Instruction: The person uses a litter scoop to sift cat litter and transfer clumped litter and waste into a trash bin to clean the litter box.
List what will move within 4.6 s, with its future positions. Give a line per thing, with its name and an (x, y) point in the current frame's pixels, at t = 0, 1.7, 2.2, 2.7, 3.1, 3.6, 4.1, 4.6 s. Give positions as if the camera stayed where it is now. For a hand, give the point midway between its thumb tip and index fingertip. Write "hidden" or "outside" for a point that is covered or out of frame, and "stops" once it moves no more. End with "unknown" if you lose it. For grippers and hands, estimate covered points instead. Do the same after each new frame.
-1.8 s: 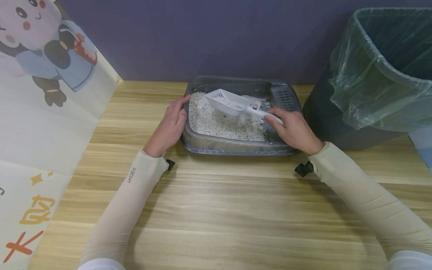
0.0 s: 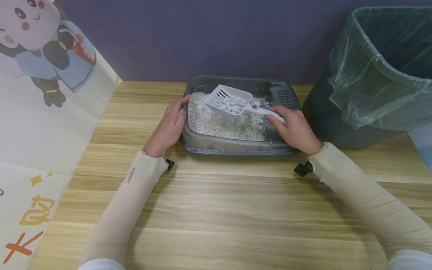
white slotted litter scoop: (238, 104) hidden hidden (262, 97) (248, 123) (225, 127) (218, 119) (226, 104)

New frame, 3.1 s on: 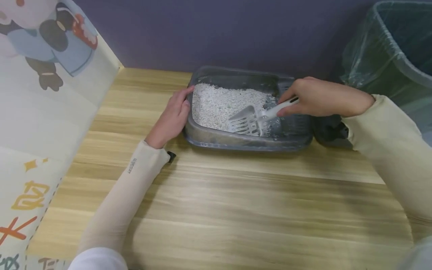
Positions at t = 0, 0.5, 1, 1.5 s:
white slotted litter scoop: (252, 120) (228, 122) (220, 114) (229, 98)
right hand: (280, 111) (251, 128) (247, 113) (262, 101)

